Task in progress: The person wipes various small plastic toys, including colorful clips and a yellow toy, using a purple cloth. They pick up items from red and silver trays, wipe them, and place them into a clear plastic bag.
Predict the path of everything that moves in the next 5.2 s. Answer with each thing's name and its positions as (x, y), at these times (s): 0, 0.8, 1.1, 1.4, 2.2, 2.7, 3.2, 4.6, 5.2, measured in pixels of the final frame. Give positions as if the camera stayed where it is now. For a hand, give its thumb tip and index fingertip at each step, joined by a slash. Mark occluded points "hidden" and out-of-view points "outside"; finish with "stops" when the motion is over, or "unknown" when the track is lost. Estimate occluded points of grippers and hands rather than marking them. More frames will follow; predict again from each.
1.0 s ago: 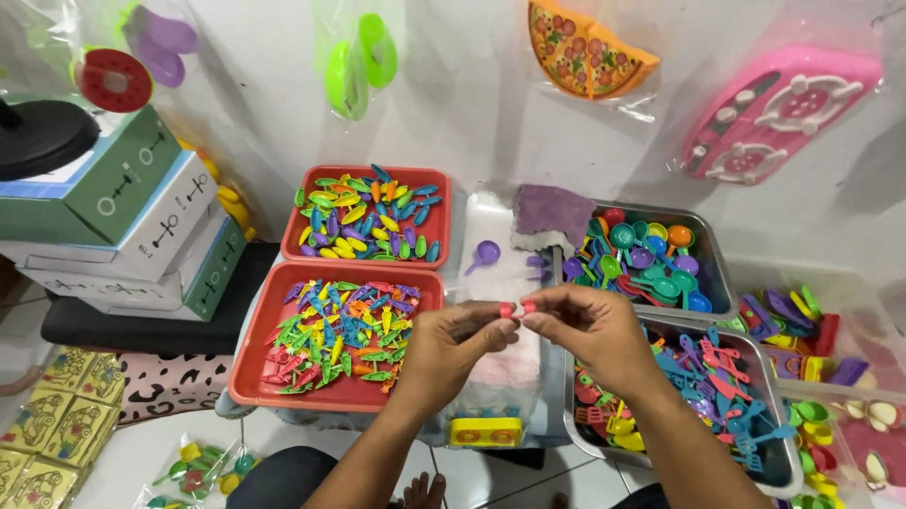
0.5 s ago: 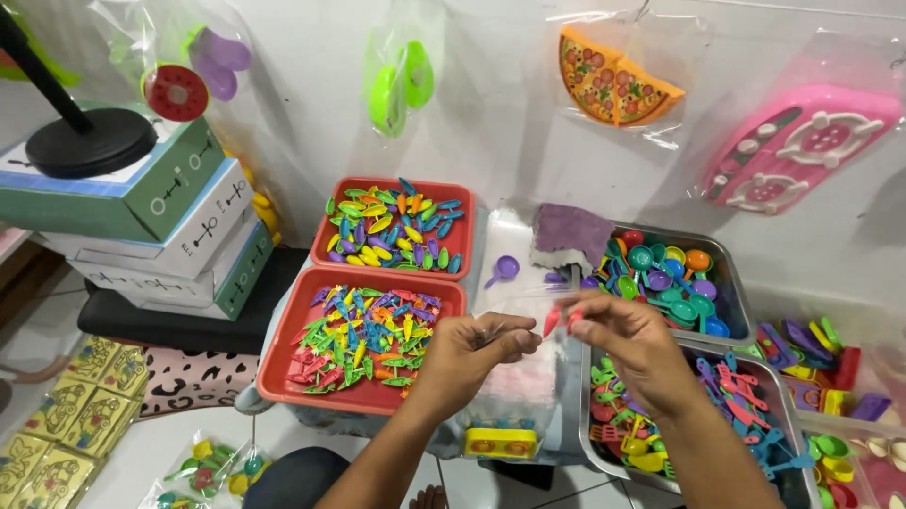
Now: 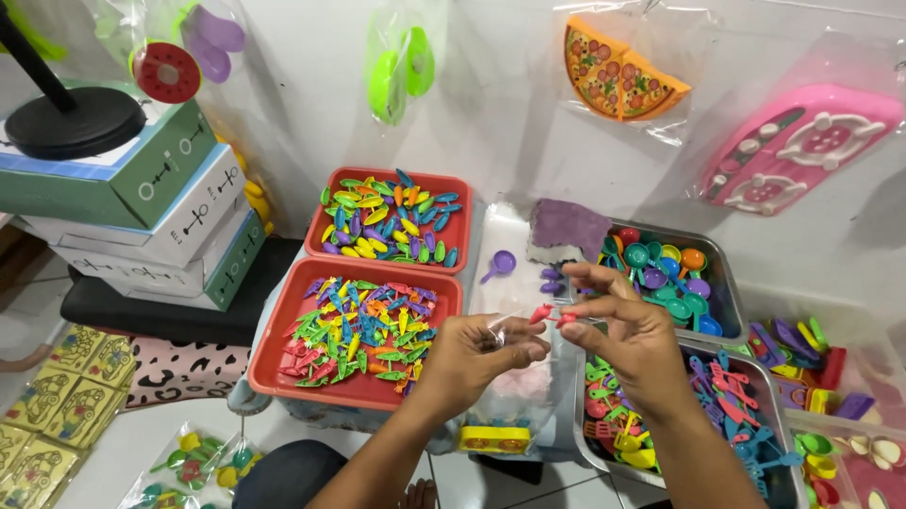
clear plastic bag: (510, 379) (508, 380) (522, 358) (521, 354) (528, 348) (546, 315) (564, 316) (552, 342) (568, 316)
yellow toy stove: (494, 438) (492, 441) (505, 429) (503, 425) (506, 421) (523, 400) (532, 398) (540, 385) (544, 363)
small red toy fish: (541, 314) (534, 320) (551, 305) (531, 320) (533, 336) (548, 333) (568, 331) (539, 365) (543, 353)
small red toy fish: (566, 320) (556, 321) (577, 305) (552, 308) (546, 318) (558, 313) (577, 314) (546, 346) (563, 338)
left hand: (534, 356)/(538, 337) (528, 341)/(532, 331) (535, 376)/(544, 354) (533, 366)/(540, 357) (538, 362)/(547, 349) (538, 381)/(549, 370) (541, 389)/(550, 373) (538, 393)/(547, 364) (536, 376)/(546, 351)
right hand: (566, 339)/(566, 322) (546, 354)/(548, 310) (570, 330)/(571, 311) (569, 332)/(563, 303) (566, 326)/(563, 301) (578, 323)/(573, 295) (605, 311)/(597, 296) (551, 337)/(552, 320) (568, 334)/(571, 305)

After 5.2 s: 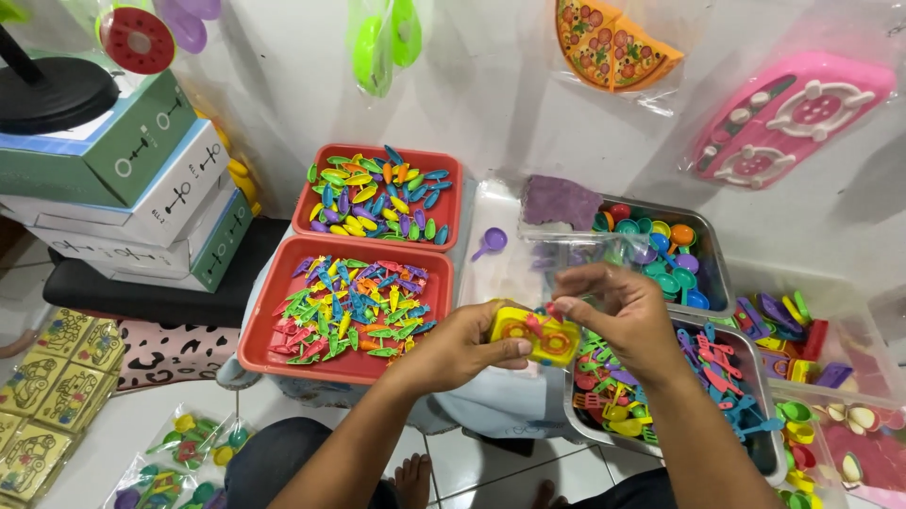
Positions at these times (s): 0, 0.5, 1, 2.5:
clear plastic bag: (559, 290) (562, 293) (549, 276) (482, 325)
yellow toy stove: (535, 336) (532, 327) (529, 321) (490, 397)
small red toy fish: (534, 327) (531, 336) (520, 329) (477, 406)
small red toy fish: (553, 311) (532, 317) (525, 312) (479, 397)
left hand: (526, 349)/(537, 324) (530, 354)/(533, 322) (528, 356)/(528, 317) (491, 293)/(505, 273)
right hand: (558, 307)/(563, 278) (547, 315)/(550, 281) (535, 325)/(535, 281) (506, 399)/(494, 372)

